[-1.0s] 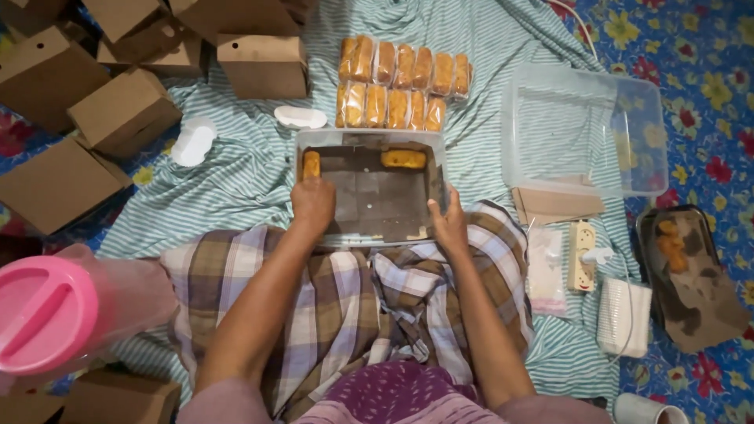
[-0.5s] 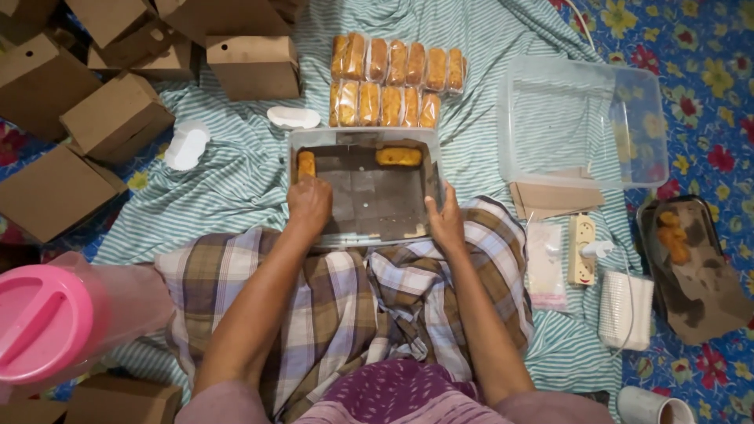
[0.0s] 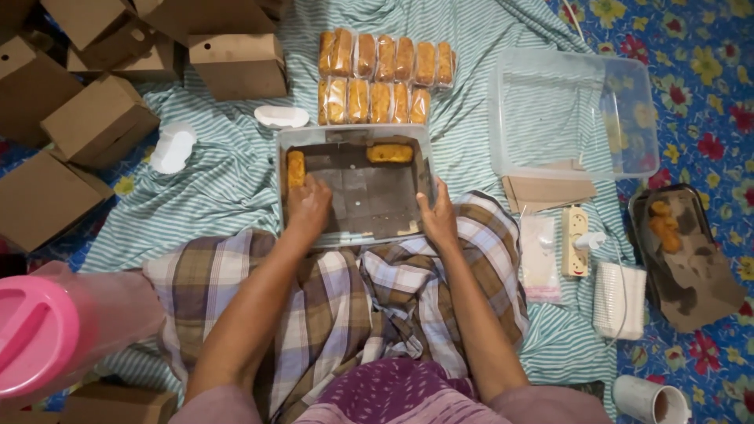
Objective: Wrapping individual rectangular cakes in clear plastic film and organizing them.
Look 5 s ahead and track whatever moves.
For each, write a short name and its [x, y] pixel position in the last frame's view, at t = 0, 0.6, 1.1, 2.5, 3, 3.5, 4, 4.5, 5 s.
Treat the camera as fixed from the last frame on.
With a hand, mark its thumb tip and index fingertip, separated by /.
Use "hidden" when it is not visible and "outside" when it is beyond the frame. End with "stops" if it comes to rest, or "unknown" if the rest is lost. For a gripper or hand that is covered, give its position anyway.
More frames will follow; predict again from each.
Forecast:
golden speckled rectangular cake: [389, 153] [389, 153] [389, 153] [389, 159] [375, 168] [363, 175] stops
orange-brown rectangular cake: [296, 172] [296, 172] [296, 172] [296, 172] [296, 172] hidden hidden hidden [327, 181]
left hand: [315, 195]/[316, 190] [376, 208]/[386, 194] [339, 191]/[335, 183] [372, 175]/[373, 156] [358, 177]/[358, 166] [310, 163]/[310, 157] [307, 171]/[300, 162] [310, 174]/[306, 168] [331, 184]/[319, 164]

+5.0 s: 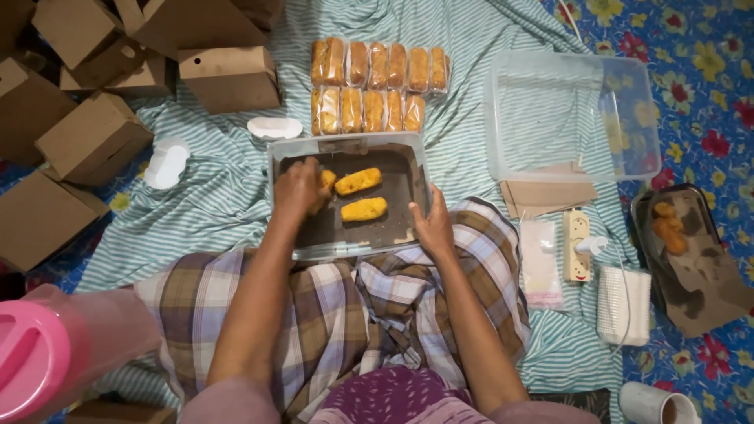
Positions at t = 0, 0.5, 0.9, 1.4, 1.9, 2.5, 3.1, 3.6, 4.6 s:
left hand: [325, 189]/[313, 169] [326, 190]/[326, 159] [356, 226]/[347, 228] [362, 235]/[349, 233] [360, 243]/[353, 221] [364, 244]/[365, 225] [367, 251]/[364, 233] [348, 246]/[351, 242] [369, 269]/[372, 260]
right hand: [412, 205]/[430, 185] [413, 203]/[435, 179] [405, 227]/[430, 198] [389, 266]/[395, 235] [391, 269]/[394, 247] [395, 270]/[400, 247] [359, 280]/[368, 260] [350, 286]/[367, 263] [640, 233]/[628, 228]

